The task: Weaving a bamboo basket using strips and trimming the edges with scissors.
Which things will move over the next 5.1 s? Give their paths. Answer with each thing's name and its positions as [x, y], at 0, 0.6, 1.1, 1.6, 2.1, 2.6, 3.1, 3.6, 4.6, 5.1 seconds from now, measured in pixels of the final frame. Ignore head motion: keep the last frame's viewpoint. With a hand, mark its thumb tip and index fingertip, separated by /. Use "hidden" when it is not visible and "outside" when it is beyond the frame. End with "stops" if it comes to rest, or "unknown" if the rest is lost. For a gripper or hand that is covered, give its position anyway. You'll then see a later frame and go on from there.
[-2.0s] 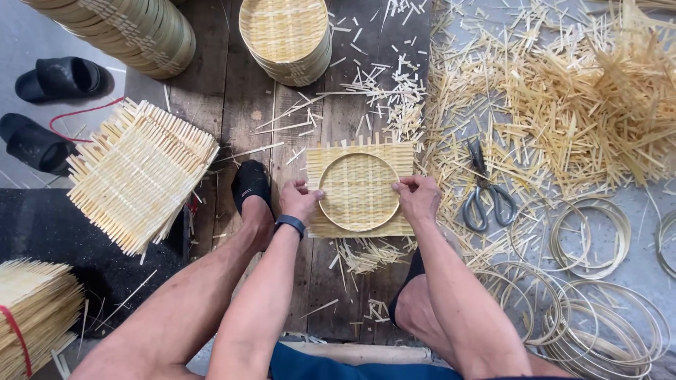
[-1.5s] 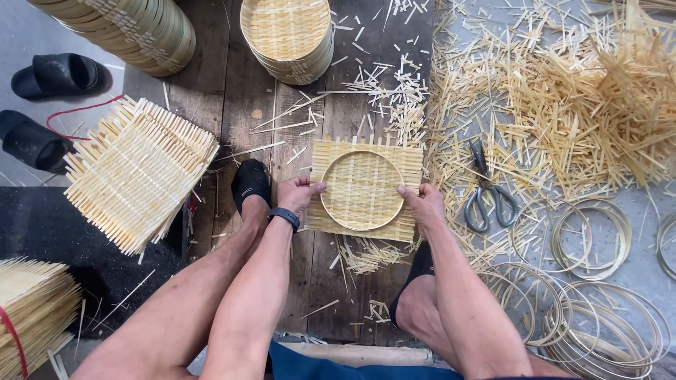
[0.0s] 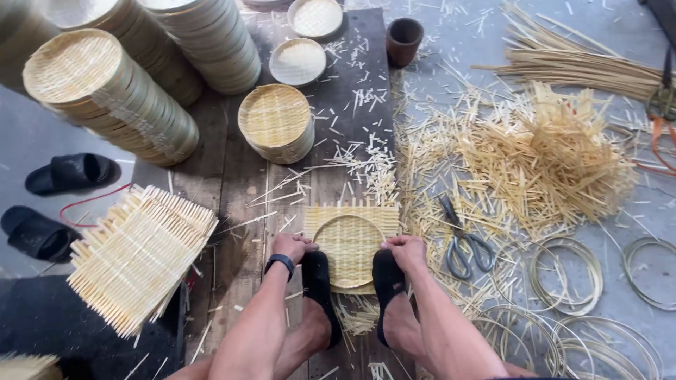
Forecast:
woven bamboo mat with hoop rim: [350, 249] [364, 249] [359, 241] [353, 234] [347, 241] [351, 256] [345, 256] [350, 233] [375, 239] [377, 249]
large metal scissors: [459, 235] [459, 235] [459, 235] [459, 235] [459, 235] [459, 235] [459, 235] [459, 235] [454, 246] [426, 247]
round brown wooden mold: hidden [429, 298] [429, 298] [429, 298] [429, 298] [429, 298] [429, 298] [429, 298] [377, 236] [378, 245]
left hand: [315, 250]/[309, 246] [357, 211]/[357, 207] [354, 211]/[355, 209] [348, 204]/[350, 208] [350, 202]/[348, 203] [323, 224]/[321, 227] [322, 225]/[320, 235] [354, 222]/[349, 202] [385, 260]/[378, 219] [394, 263]/[367, 227]
right hand: [383, 248]/[389, 246] [348, 282]/[350, 297] [360, 248]/[365, 248] [361, 206]/[364, 210] [362, 205]/[365, 213] [329, 213]/[340, 214] [326, 214]/[340, 225] [495, 221]/[508, 221] [457, 281]/[457, 271] [430, 263]/[441, 247]

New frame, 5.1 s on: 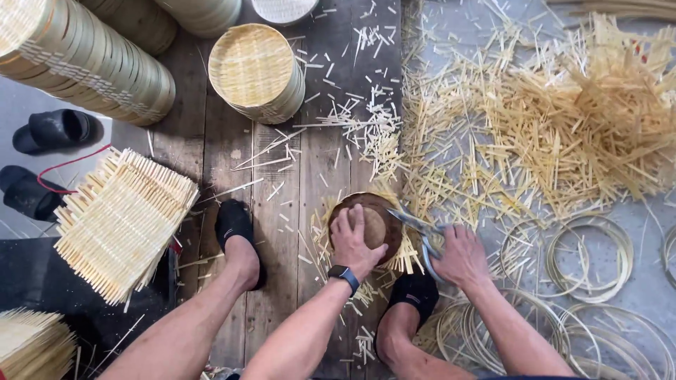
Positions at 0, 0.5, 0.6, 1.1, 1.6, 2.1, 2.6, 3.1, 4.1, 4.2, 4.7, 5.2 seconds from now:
woven bamboo mat with hoop rim: [365, 230] [363, 230] [357, 227] [357, 220] [361, 227] [362, 231] [360, 230] [359, 231] [357, 234] stops
large metal scissors: [426, 231] [445, 253] [459, 247] [431, 231] [417, 227] [424, 222] [414, 220] [416, 222] [418, 225] [412, 220] stops
left hand: [384, 247]/[356, 204] [363, 254]/[370, 205] [353, 249]/[372, 208] [371, 245]/[361, 203] [387, 239]/[352, 202] [376, 251]/[366, 205] [372, 255]/[364, 202] [375, 253]/[359, 203] [383, 256]/[373, 213] [381, 258]/[378, 216] [381, 256]/[363, 211] [370, 265]/[371, 215]
right hand: [428, 249]/[446, 230] [439, 264]/[455, 261] [438, 266]/[448, 269] [410, 254]/[423, 266] [426, 246]/[445, 237] [437, 230]/[450, 226] [431, 232]/[442, 223] [431, 231]/[444, 227] [427, 235]/[446, 228] [425, 233]/[443, 223] [421, 233]/[443, 223] [423, 234]/[439, 228]

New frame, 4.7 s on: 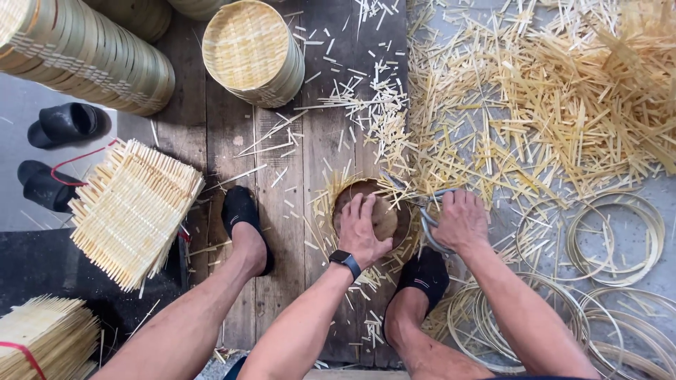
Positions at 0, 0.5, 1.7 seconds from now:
large metal scissors: [421, 201] [422, 206] [432, 217]
round brown wooden mold: [373, 216] [369, 218] [360, 225]
left hand: [389, 239]/[370, 193] [378, 248]/[378, 198] [372, 258]/[383, 213]
right hand: [431, 215]/[453, 204] [433, 216]/[449, 209] [415, 236]/[427, 236]

